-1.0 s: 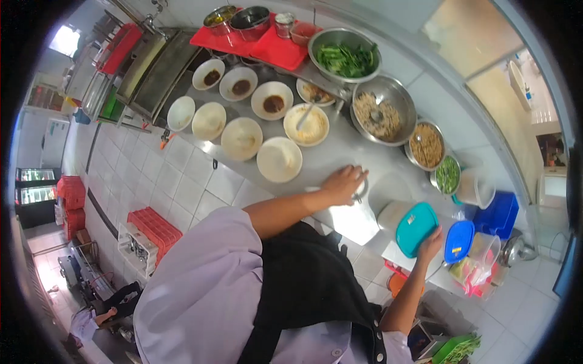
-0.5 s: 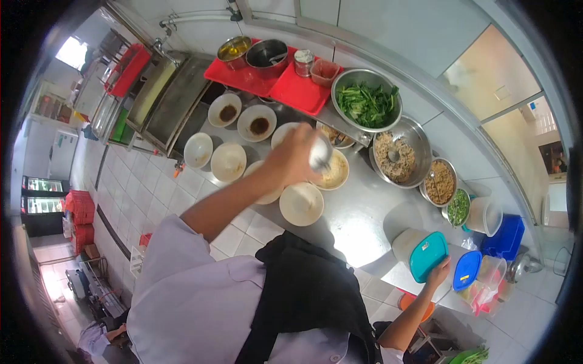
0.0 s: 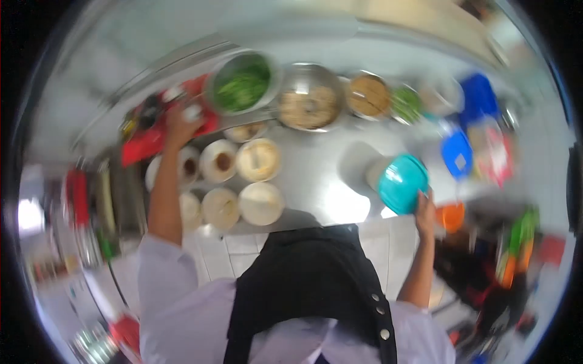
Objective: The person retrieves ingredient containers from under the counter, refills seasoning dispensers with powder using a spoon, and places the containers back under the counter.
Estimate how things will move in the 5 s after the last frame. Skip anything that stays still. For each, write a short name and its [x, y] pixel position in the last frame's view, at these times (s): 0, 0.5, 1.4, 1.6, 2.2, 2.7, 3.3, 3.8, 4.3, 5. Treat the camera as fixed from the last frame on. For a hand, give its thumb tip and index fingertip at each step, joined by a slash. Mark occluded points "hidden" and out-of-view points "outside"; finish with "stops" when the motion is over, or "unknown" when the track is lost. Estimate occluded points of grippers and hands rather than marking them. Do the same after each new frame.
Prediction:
small metal seasoning shaker: [192, 113] [202, 121] stops
plastic container with teal lid: [399, 183] [417, 259] [402, 211] [403, 212] [395, 211] [385, 199] hidden hidden hidden hidden
plastic container with blue lid: [455, 153] [455, 153] [455, 153] [455, 153] [455, 153] [455, 153] [455, 153] [441, 183] [402, 237] [374, 209]
red plastic tub: hidden hidden [401, 196] [400, 196] [396, 206] [389, 212] hidden hidden [394, 208] [390, 210]
left hand: [203, 120]/[192, 101] [364, 216]/[362, 218] [383, 204]/[377, 203] [381, 207]/[378, 205] [374, 215]/[373, 216] [377, 224]/[376, 227] [369, 220]/[367, 221] [379, 208]/[378, 210] [374, 218]/[374, 220] [370, 209]/[371, 210]
right hand: [418, 196]/[421, 189] [430, 270]/[429, 267] [406, 222]/[407, 220] [407, 222]/[409, 220] [401, 218]/[404, 215] [387, 205]/[389, 202] [471, 191]/[471, 185] [465, 200]/[462, 194] [417, 250]/[415, 249] [383, 252]/[387, 249]

